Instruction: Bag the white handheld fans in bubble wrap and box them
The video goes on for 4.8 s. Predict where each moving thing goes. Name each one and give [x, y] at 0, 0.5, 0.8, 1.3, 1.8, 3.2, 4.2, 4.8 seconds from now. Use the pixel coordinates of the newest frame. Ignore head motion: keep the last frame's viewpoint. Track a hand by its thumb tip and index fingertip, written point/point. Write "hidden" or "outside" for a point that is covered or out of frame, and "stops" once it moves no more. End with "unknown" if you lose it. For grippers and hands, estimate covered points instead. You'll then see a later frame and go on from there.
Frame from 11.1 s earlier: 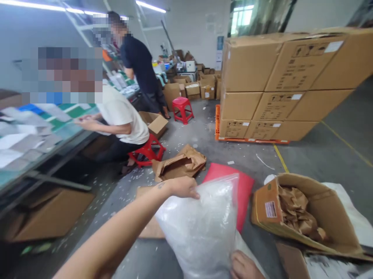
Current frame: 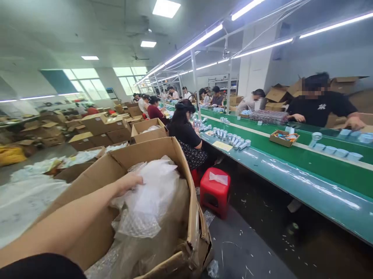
bunch of bubble wrap pouches: [149, 194] [217, 163] [243, 151] [275, 136] [269, 145] [276, 129] stops
white handheld fan: hidden hidden hidden [243, 142] [243, 142] [282, 146] [280, 145] [287, 139]
bubble wrap pouch: hidden hidden hidden hidden hidden [259, 141] [276, 136] [289, 143]

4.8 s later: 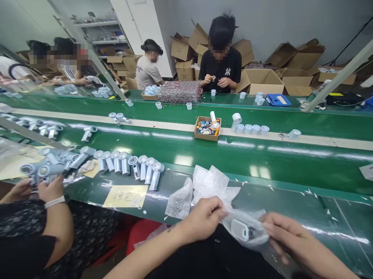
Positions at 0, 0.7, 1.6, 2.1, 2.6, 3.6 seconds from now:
white handheld fan: [242, 230] hidden [261, 194] stops
white handheld fan: [156, 175] [156, 172] [221, 213] [243, 198] [243, 200] [251, 211]
bubble wrap pouch: [248, 231] hidden [261, 195] stops
bubble wrap pouch: [180, 200] [180, 200] [180, 193] [192, 169] [207, 171] [207, 171]
left hand: [226, 212]/[224, 218] [162, 179]/[157, 185] [180, 195]/[182, 197] [199, 165]/[199, 164] [209, 176]/[211, 179] [218, 182]/[214, 186]

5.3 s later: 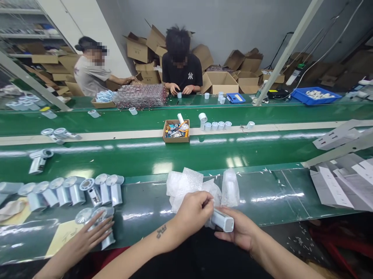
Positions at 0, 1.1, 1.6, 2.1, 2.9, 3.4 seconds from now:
white handheld fan: [219, 219] [243, 178] stops
white handheld fan: hidden [130, 207] [222, 199] [231, 204] [227, 205] [222, 209]
bubble wrap pouch: [211, 213] [242, 177] stops
bubble wrap pouch: hidden hidden hidden [189, 187] [198, 196] [203, 195]
left hand: [210, 201]/[212, 206] [141, 203]/[138, 215] [177, 213]/[182, 210] [184, 185]/[182, 181] [204, 206]/[202, 203] [205, 192]/[201, 195]
right hand: [212, 207]/[216, 209] [237, 182]/[242, 179] [221, 189]/[219, 191] [229, 194]/[226, 196] [228, 196]/[225, 198] [219, 203]/[213, 198]

